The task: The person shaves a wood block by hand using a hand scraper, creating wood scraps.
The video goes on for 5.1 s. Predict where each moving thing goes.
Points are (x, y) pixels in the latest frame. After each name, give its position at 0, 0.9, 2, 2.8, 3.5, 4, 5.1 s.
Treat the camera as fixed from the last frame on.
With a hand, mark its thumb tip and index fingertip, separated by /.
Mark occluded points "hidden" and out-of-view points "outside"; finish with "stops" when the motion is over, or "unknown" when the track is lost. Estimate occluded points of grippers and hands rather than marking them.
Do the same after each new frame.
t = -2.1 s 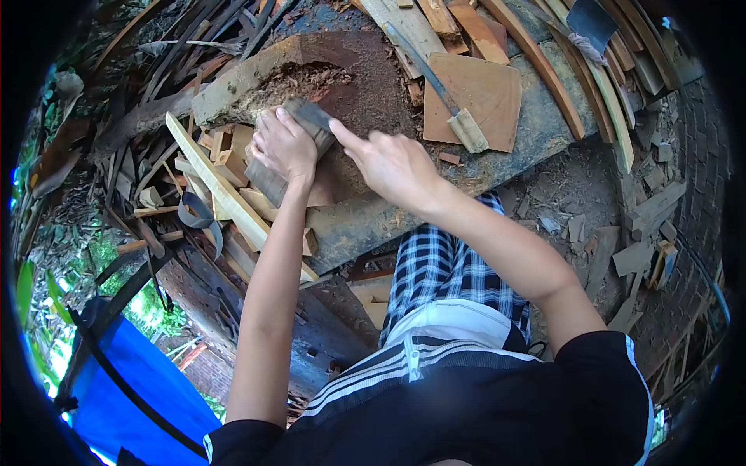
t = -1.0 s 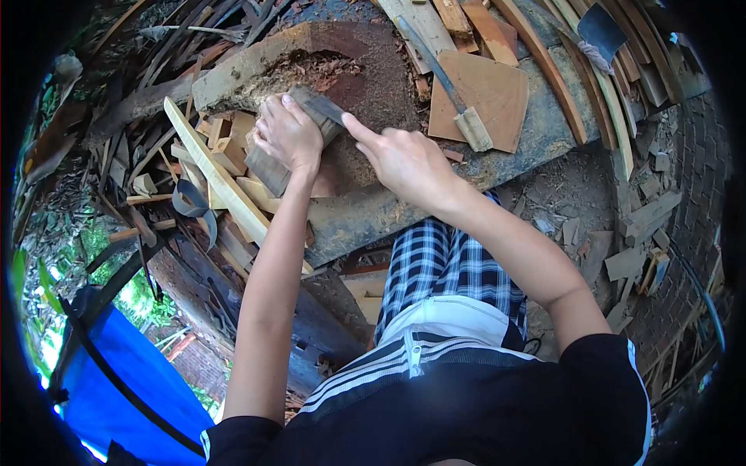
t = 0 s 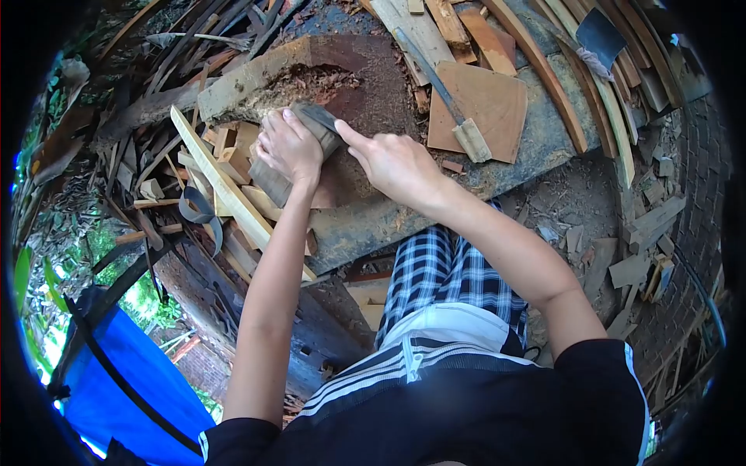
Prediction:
chisel-like scraper with dark wooden handle: (338, 126) (345, 135) (341, 133) (326, 119) (358, 152) (369, 161) (361, 165)
right hand: (359, 150)/(346, 122) (365, 163)/(350, 133) (360, 156)/(347, 126) (345, 141)/(334, 116) (370, 170)/(359, 142) (383, 182)/(373, 152) (375, 194)/(368, 160)

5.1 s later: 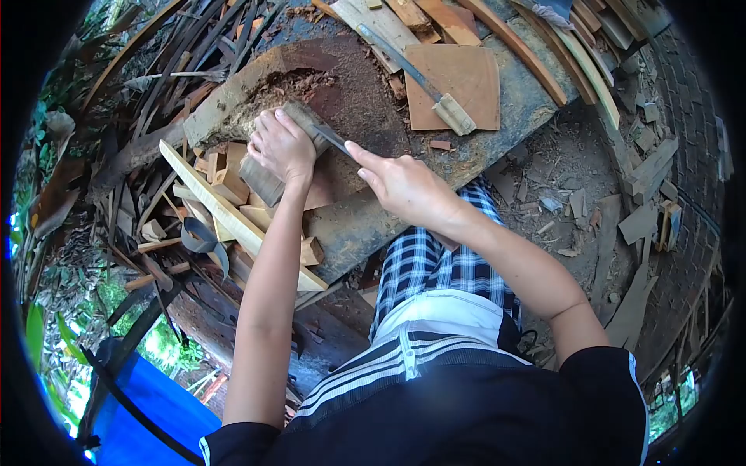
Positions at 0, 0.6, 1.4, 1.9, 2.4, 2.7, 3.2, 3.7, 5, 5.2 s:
chisel-like scraper with dark wooden handle: (347, 148) (344, 144) (343, 146) (330, 134) (332, 139) (338, 134) (361, 150) (353, 148) (349, 152) (338, 133)
right hand: (365, 173)/(353, 143) (365, 176)/(351, 143) (363, 177)/(349, 143) (354, 164)/(336, 129) (354, 168)/(339, 136) (358, 162)/(342, 131) (373, 163)/(363, 134) (365, 171)/(362, 152) (361, 171)/(351, 143) (351, 157)/(344, 128)

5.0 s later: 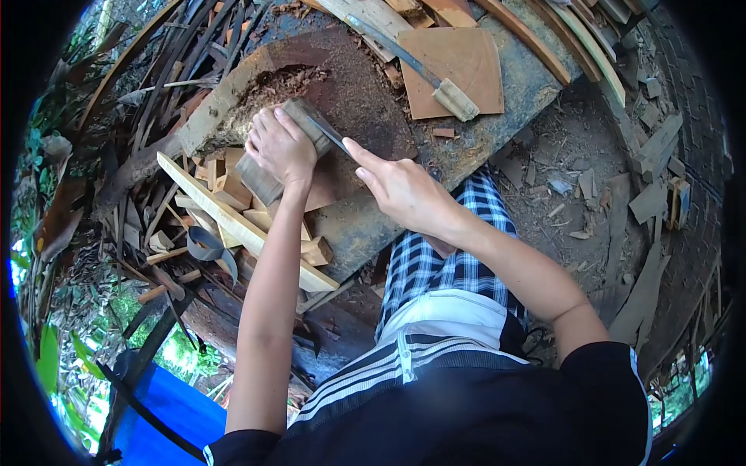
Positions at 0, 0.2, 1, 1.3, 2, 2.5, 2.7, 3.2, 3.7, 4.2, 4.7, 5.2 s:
chisel-like scraper with dark wooden handle: (346, 148) (333, 128) (343, 141) (340, 140) (328, 133) (371, 163) (369, 166) (362, 167) (343, 141) (343, 146) (338, 140) (326, 127)
right hand: (361, 167)/(348, 138) (349, 152)/(339, 123) (359, 165)/(348, 135) (354, 164)/(344, 132) (346, 156)/(336, 127) (388, 185)/(376, 153) (385, 186)/(371, 156) (375, 188)/(367, 158) (360, 160)/(350, 133) (360, 169)/(348, 140) (353, 161)/(343, 131) (342, 147)/(333, 120)

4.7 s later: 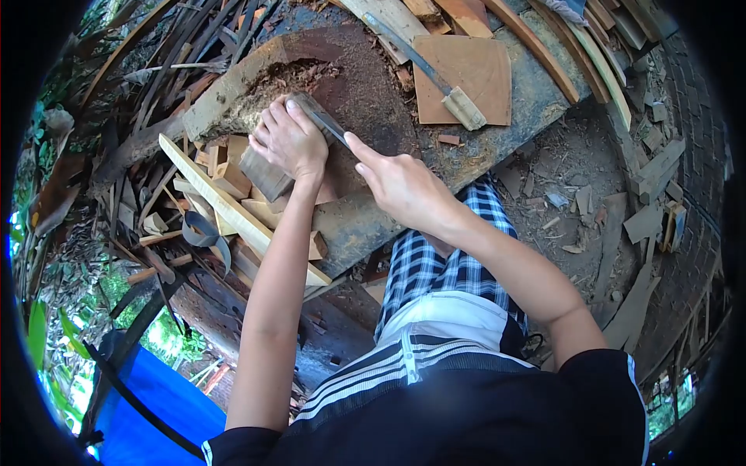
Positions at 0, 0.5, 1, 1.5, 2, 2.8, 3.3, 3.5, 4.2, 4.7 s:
chisel-like scraper with dark wooden handle: (347, 140) (337, 126) (328, 125) (335, 128) (340, 133) (338, 134) (330, 117) (333, 123) (323, 104) (402, 138)
right hand: (361, 162)/(353, 131) (351, 147)/(343, 119) (349, 157)/(341, 124) (353, 158)/(344, 124) (359, 163)/(347, 127) (359, 165)/(348, 131) (346, 147)/(337, 114) (349, 150)/(340, 119) (338, 123)/(327, 98) (399, 123)/(378, 129)

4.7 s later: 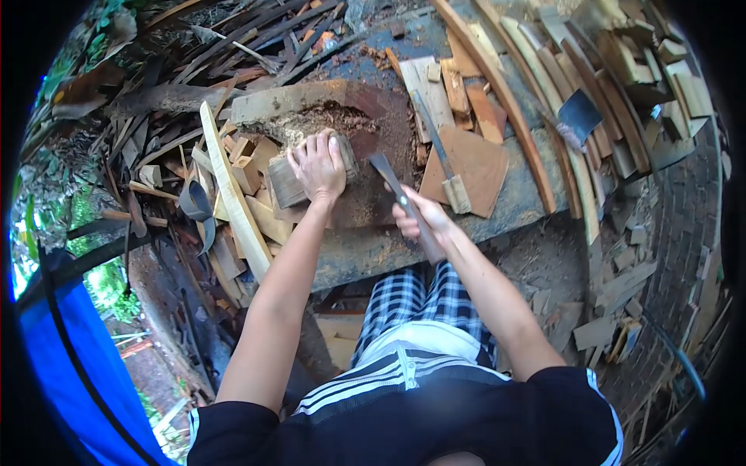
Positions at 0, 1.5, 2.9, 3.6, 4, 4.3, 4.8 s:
weathered grey-brown wood block: (311, 171) (244, 205) (290, 224) (273, 229) (272, 228) (293, 220) (309, 217)
chisel-like scraper with dark wooden handle: (403, 200) (304, 203) (305, 184) (297, 190) (312, 177) (361, 191) (366, 226)
left hand: (336, 141)/(330, 131) (289, 199)/(206, 200) (273, 218)/(282, 192) (254, 234)/(249, 198) (290, 238)/(262, 206) (310, 217)/(309, 194) (330, 227)/(327, 180)
right hand: (406, 188)/(388, 187) (277, 216)/(300, 202) (275, 194)/(296, 176) (270, 193)/(294, 188) (295, 184)/(313, 182) (353, 196)/(354, 179) (367, 237)/(366, 206)

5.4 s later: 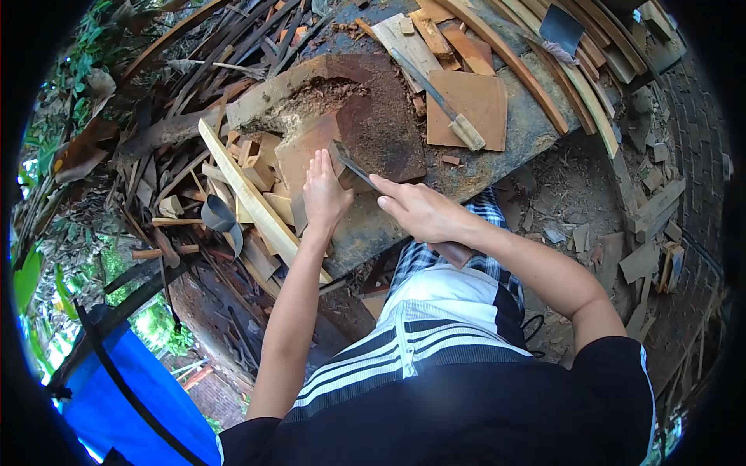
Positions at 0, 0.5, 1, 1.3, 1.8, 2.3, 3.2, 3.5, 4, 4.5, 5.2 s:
chisel-like scraper with dark wooden handle: (372, 182) (363, 169) (370, 175) (370, 177) (357, 161) (358, 161) (356, 155) (356, 155) (357, 157) (349, 147) (355, 154)
right hand: (382, 196)/(373, 170) (374, 182)/(369, 165) (379, 181)/(367, 156) (381, 188)/(370, 164) (366, 170)/(359, 151) (370, 173)/(362, 159) (367, 165)/(359, 149) (365, 164)/(357, 147) (368, 167)/(358, 149) (357, 158)/(349, 145) (365, 160)/(356, 146)

